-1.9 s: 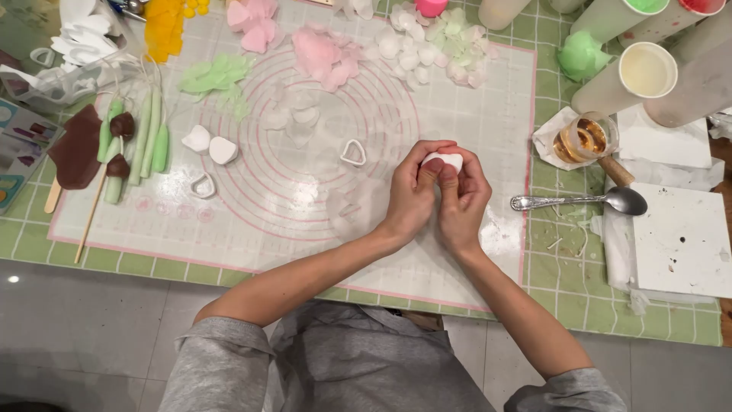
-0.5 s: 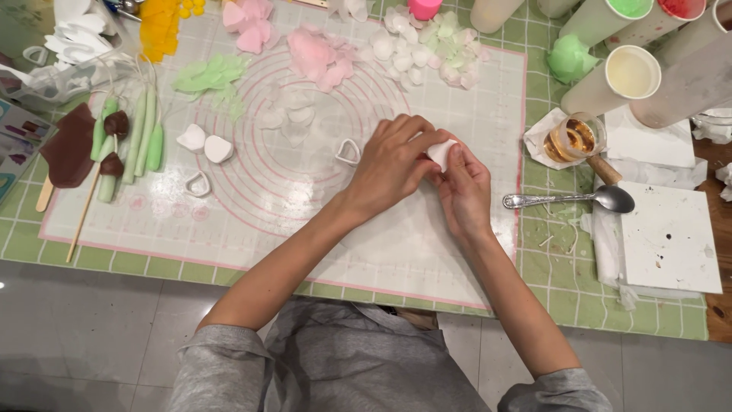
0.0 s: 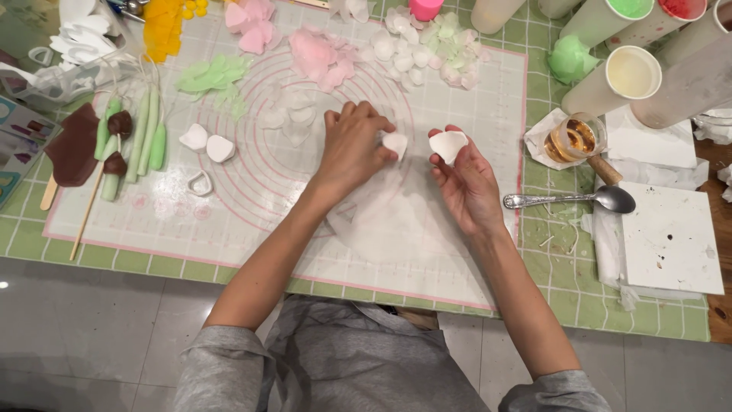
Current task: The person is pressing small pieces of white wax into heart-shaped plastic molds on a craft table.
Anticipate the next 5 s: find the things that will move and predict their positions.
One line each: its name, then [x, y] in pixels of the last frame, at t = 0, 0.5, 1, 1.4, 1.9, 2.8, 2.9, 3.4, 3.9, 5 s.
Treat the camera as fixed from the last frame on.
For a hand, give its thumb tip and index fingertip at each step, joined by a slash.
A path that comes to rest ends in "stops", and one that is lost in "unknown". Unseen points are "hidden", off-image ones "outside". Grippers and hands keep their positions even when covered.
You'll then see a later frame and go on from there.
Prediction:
white heart-shaped outline cutter: [346, 151] [346, 151] [346, 151] [346, 151] [346, 151] [362, 189] [363, 191] [364, 191] [363, 186] [372, 191]
white concave heart mold half: [447, 145] [441, 160] [437, 164] [435, 164] [445, 151] [438, 187] [423, 196] [399, 192] hidden [408, 190]
thin white wax petal: [447, 144] [439, 158] [436, 162] [432, 161] [340, 72] hidden hidden hidden hidden hidden
left hand: [393, 159]/[389, 134] [431, 157]/[449, 141] [429, 154]/[448, 146] [427, 157]/[431, 151] [341, 85]/[338, 65] [366, 205]/[370, 158] [371, 210]/[371, 163] [365, 207]/[361, 175] [364, 196]/[355, 189] [364, 202]/[367, 179]
right hand: [466, 148]/[448, 129] [458, 156]/[436, 154] [456, 157]/[434, 154] [453, 157]/[432, 158] [467, 144]/[441, 132] [410, 192]/[407, 175] [394, 204]/[390, 182] [374, 206]/[372, 182] [371, 204]/[372, 186] [381, 207]/[380, 173]

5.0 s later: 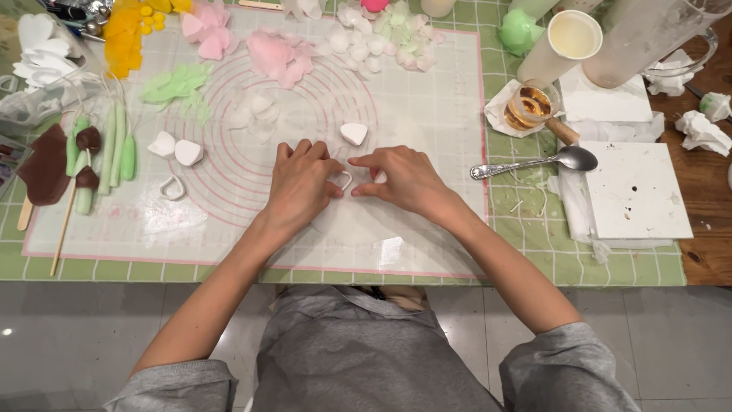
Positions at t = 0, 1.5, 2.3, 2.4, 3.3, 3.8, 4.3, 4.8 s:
white heart-shaped outline cutter: [342, 180] [333, 184] [378, 119] [386, 118] [377, 131] [384, 127] [346, 98] hidden
white concave heart mold half: [380, 177] [361, 189] hidden hidden [427, 149] [415, 150] [421, 146] [407, 155]
thin white wax petal: hidden hidden [383, 119] [391, 118] [384, 135] [397, 131] [405, 114] [387, 126]
left hand: [338, 194]/[339, 171] [329, 195]/[340, 176] [379, 118]/[388, 109] [387, 117]/[392, 110] [385, 133]/[382, 127] [383, 128]/[387, 116] [348, 99]/[356, 83] [376, 127]/[378, 128]
right hand: [355, 197]/[351, 164] [342, 196]/[348, 189] [393, 128]/[391, 104] [400, 126]/[396, 104] [400, 140]/[392, 137] [406, 133]/[402, 141] [421, 123]/[413, 128] [412, 132]/[395, 137]

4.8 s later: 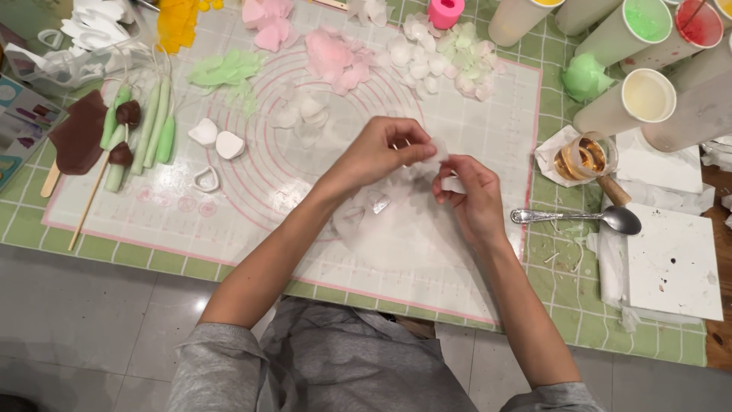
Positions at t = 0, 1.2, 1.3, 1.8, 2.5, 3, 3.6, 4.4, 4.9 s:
white heart mold press half: [402, 152] [402, 152] [402, 152] [402, 152] [429, 143] [440, 159] [445, 164] [447, 175] [452, 167]
white concave heart mold half: [453, 184] [423, 170] [423, 170] [440, 157] [447, 154] [445, 164] [447, 158] hidden hidden
thin white wax petal: [439, 152] [421, 169] [421, 169] [440, 156] [447, 153] hidden hidden hidden hidden
left hand: [430, 151]/[429, 152] [422, 167]/[410, 160] [422, 167]/[410, 161] [410, 128]/[405, 119] [429, 148]/[427, 131] [440, 159]/[441, 146] [436, 173]/[461, 131] [434, 163]/[449, 161] [452, 170]/[460, 149]
right hand: [465, 163]/[443, 164] [441, 161]/[414, 151] [443, 159]/[413, 151] [460, 152]/[441, 139] [472, 150]/[443, 140] [467, 151]/[436, 142] [461, 163]/[444, 146] [439, 179]/[441, 165] [466, 168]/[453, 153]

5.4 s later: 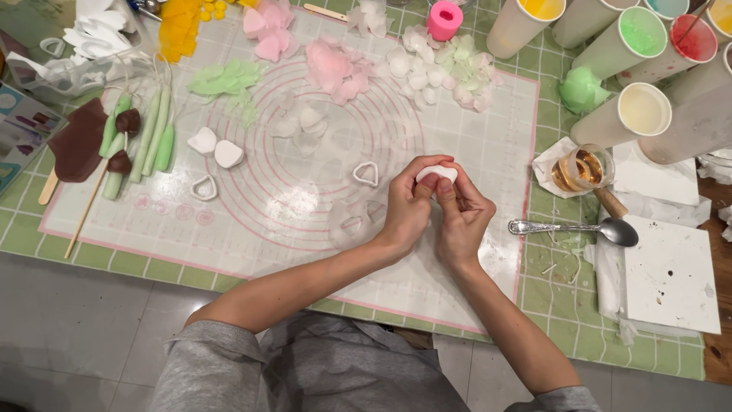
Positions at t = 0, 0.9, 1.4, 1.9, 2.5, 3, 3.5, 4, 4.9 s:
white heart-shaped outline cutter: [366, 173] [366, 173] [366, 173] [366, 173] [366, 173] [366, 173] [366, 173] [359, 173] [410, 197]
white heart mold press half: [437, 174] [443, 162] [428, 133] [407, 164] [407, 164] [407, 164] [407, 164] [407, 164] [469, 152]
white concave heart mold half: hidden [450, 170] [458, 154] [452, 165] [445, 171] [450, 164] [465, 176] [486, 193] [457, 197]
thin white wax petal: hidden hidden [458, 153] [451, 163] [443, 169] [432, 151] [293, 152] [286, 159] [286, 159]
left hand: [433, 177]/[451, 162] [444, 181]/[453, 146] [436, 156]/[435, 127] [445, 163]/[456, 144] [442, 161]/[441, 155] [428, 141]/[430, 131] [293, 141]/[289, 129] [372, 184]/[370, 155] [408, 209]/[419, 182]
right hand: [444, 180]/[442, 161] [471, 161]/[447, 145] [480, 157]/[458, 138] [464, 166]/[444, 156] [460, 171]/[439, 153] [471, 160]/[446, 141] [476, 157]/[461, 155] [451, 190]/[449, 179] [468, 164]/[476, 143]

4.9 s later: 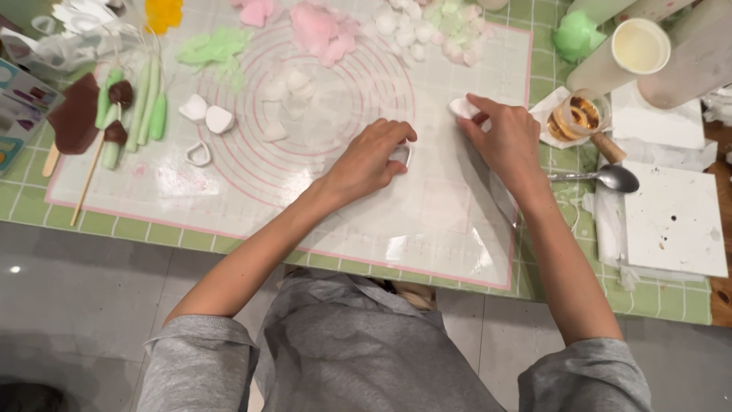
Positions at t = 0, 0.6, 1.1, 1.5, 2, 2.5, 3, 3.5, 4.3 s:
white heart-shaped outline cutter: [400, 154] [394, 151] [400, 149] [402, 146] [401, 146] [405, 148] [399, 152] [402, 151] [426, 104]
white concave heart mold half: [451, 155] [433, 159] [437, 155] [441, 151] [444, 147] [444, 158] [433, 160] [426, 163] [471, 134]
left hand: [402, 172]/[411, 142] [397, 165]/[402, 138] [392, 156]/[393, 146] [397, 154]/[395, 146] [403, 159]/[395, 139] [405, 164]/[406, 142] [382, 159]/[412, 134] [377, 159]/[411, 140] [426, 109]/[431, 93]
right hand: [462, 121]/[470, 99] [403, 169]/[406, 142] [401, 167]/[407, 152] [403, 164]/[411, 153] [415, 160]/[408, 137] [413, 180]/[414, 137] [400, 177]/[407, 156] [400, 165]/[410, 166] [435, 118]/[437, 98]

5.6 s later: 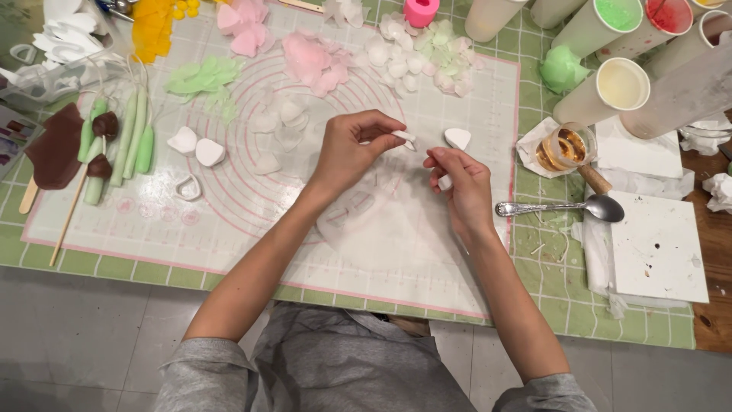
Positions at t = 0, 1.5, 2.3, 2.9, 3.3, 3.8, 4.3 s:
white heart-shaped outline cutter: [404, 137] hidden hidden [378, 145] stops
white heart mold press half: [457, 138] [457, 138] [457, 138] [464, 132] [475, 143] [467, 146] [466, 154]
white concave heart mold half: [445, 182] [431, 156] [430, 155] [496, 140] [477, 149] [473, 150] [474, 159]
thin white wax petal: [421, 149] [428, 155] [429, 155] [496, 139] hidden hidden hidden
left hand: [399, 140]/[404, 131] [428, 156]/[416, 160] [429, 148]/[422, 131] [463, 144]/[476, 119] [466, 162]/[497, 111] [457, 163]/[496, 120] [468, 158]/[474, 141]
right hand: [440, 152]/[428, 155] [448, 149]/[423, 134] [451, 151]/[428, 133] [516, 144]/[496, 132] [499, 144]/[478, 133] [481, 148]/[466, 139] [473, 160]/[467, 141]

